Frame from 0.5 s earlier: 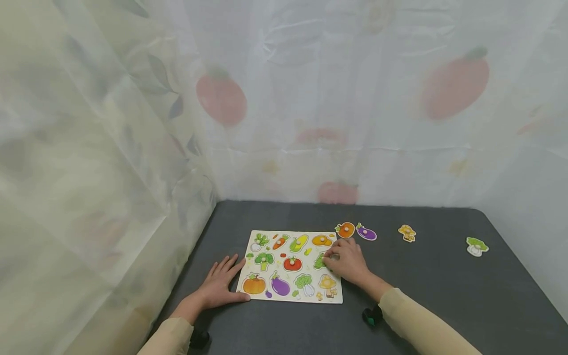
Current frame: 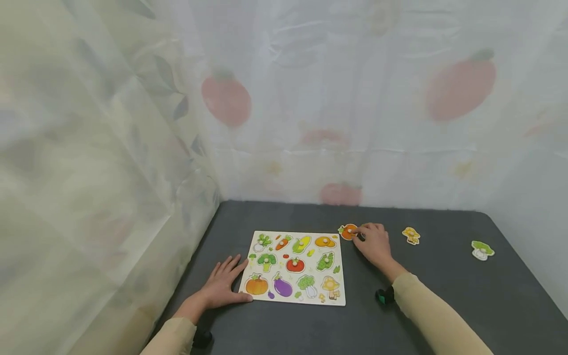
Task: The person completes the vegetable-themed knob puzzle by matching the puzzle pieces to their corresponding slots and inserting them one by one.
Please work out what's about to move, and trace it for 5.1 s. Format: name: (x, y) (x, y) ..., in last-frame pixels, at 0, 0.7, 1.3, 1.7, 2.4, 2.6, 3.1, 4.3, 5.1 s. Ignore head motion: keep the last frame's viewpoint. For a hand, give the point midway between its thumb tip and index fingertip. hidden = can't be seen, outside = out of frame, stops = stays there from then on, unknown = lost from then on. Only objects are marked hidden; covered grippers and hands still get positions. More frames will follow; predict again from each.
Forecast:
orange pumpkin puzzle piece: (349, 232) (348, 232) (347, 232) (347, 232) (346, 231) (346, 230) (337, 227) (267, 275) (255, 286)
right hand: (348, 237) (346, 231) (345, 231) (345, 231) (344, 231) (344, 230) (334, 229) (264, 277) (251, 286)

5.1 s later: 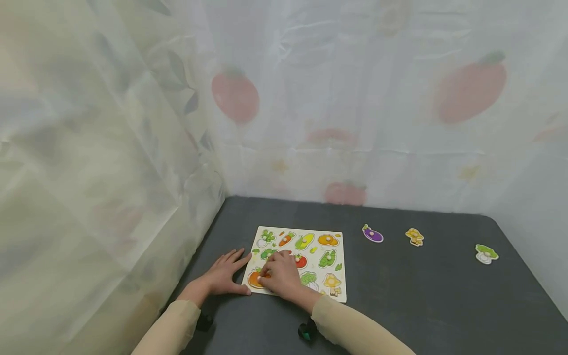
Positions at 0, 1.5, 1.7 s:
right hand: (253, 280) (255, 278) (267, 264)

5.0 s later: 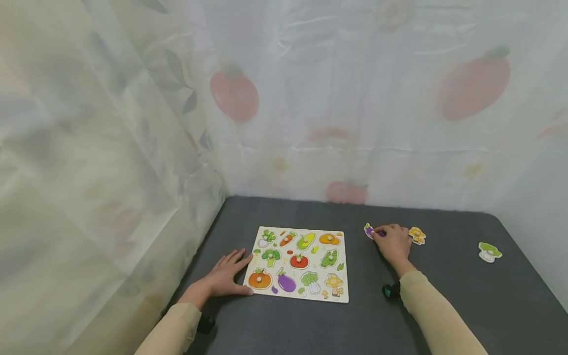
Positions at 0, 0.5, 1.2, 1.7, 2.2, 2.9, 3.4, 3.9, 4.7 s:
purple eggplant puzzle piece: (374, 233) (366, 230) (307, 252) (286, 280) stops
right hand: (370, 234) (363, 231) (303, 255) (281, 281) (279, 285) (278, 284) (278, 285) (278, 283) (336, 241)

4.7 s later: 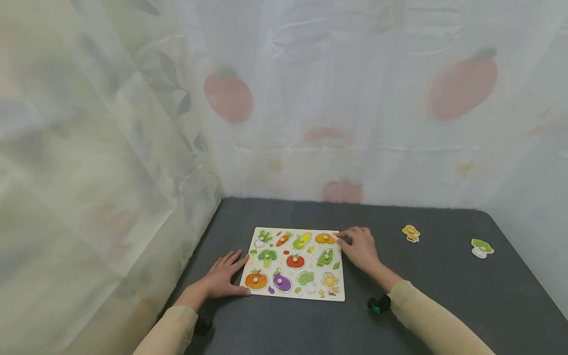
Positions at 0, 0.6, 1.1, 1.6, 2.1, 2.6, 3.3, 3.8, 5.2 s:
green and white cabbage puzzle piece: (481, 248) (481, 248) (481, 247) (481, 248) (480, 248) (480, 247) (480, 248) (478, 248) (345, 249)
right hand: (332, 240) (420, 231) (482, 247) (491, 252) (489, 252) (491, 253) (492, 253) (488, 253) (341, 252)

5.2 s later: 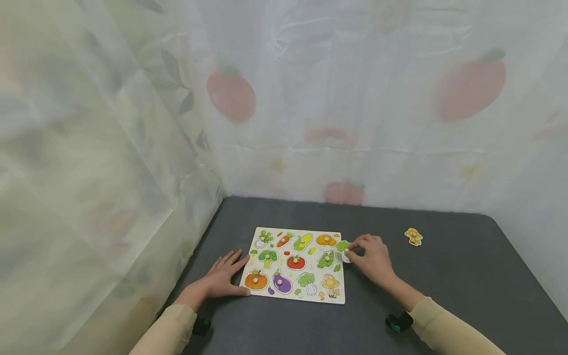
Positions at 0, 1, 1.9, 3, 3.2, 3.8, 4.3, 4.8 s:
green and white cabbage puzzle piece: (346, 251) (310, 282) stops
right hand: (342, 254) (305, 284) (302, 287) (331, 257) (356, 244) (406, 233) (413, 235) (414, 235)

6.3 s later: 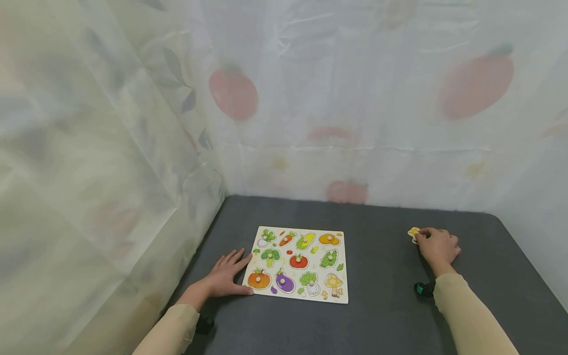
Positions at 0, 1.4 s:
yellow mushroom puzzle piece: (416, 235) (343, 264)
right hand: (418, 235) (337, 264)

